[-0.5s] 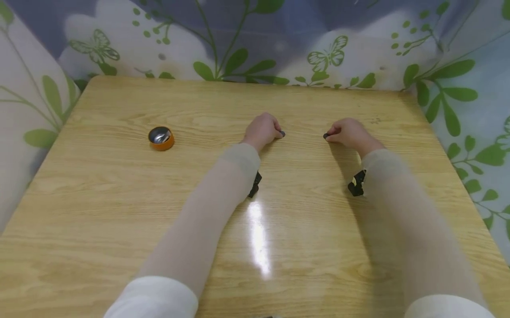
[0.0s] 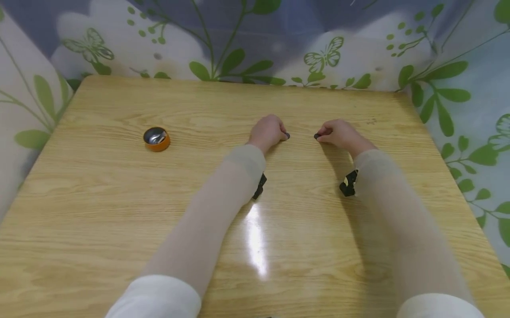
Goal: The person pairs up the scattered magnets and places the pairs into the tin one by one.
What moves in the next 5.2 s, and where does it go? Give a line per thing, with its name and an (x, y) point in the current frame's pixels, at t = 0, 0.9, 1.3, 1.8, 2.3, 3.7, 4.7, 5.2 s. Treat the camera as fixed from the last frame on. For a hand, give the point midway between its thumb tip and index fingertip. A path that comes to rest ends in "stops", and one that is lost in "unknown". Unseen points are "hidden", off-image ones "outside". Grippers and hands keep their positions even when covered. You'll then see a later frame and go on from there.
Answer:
small dark round magnet: (288, 136) (308, 140) (310, 138) (310, 138) (310, 137) (309, 137) (311, 137) (314, 138)
left hand: (284, 138) (304, 141) (305, 140) (307, 136) (300, 135) (195, 154) (164, 136) (169, 137)

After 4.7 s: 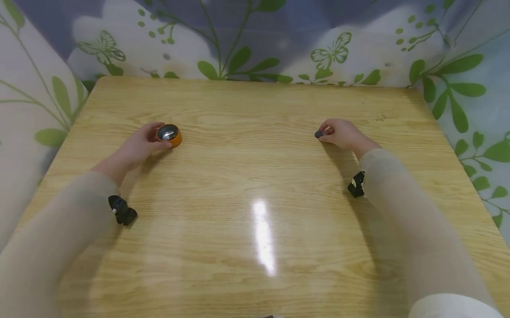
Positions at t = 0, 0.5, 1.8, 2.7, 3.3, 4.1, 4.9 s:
small dark round magnet: (318, 134) (322, 135) (325, 132) (316, 131) (306, 128) (293, 128) (286, 127)
small dark round magnet: (319, 134) (322, 135) (326, 132) (317, 131) (307, 129) (294, 129) (286, 128)
right hand: (316, 137) (318, 137) (322, 135) (314, 133) (304, 131) (293, 131) (285, 130)

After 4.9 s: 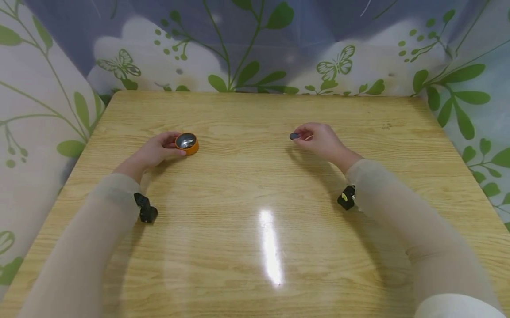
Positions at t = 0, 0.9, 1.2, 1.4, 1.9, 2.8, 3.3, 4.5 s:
small dark round magnet: (293, 136) (281, 136) (278, 136) (275, 137) (266, 136) (247, 134) (236, 135) (220, 136)
small dark round magnet: (294, 137) (282, 137) (278, 137) (276, 137) (267, 137) (248, 134) (237, 135) (221, 137)
right hand: (292, 139) (281, 139) (278, 139) (276, 140) (266, 140) (248, 138) (238, 139) (223, 141)

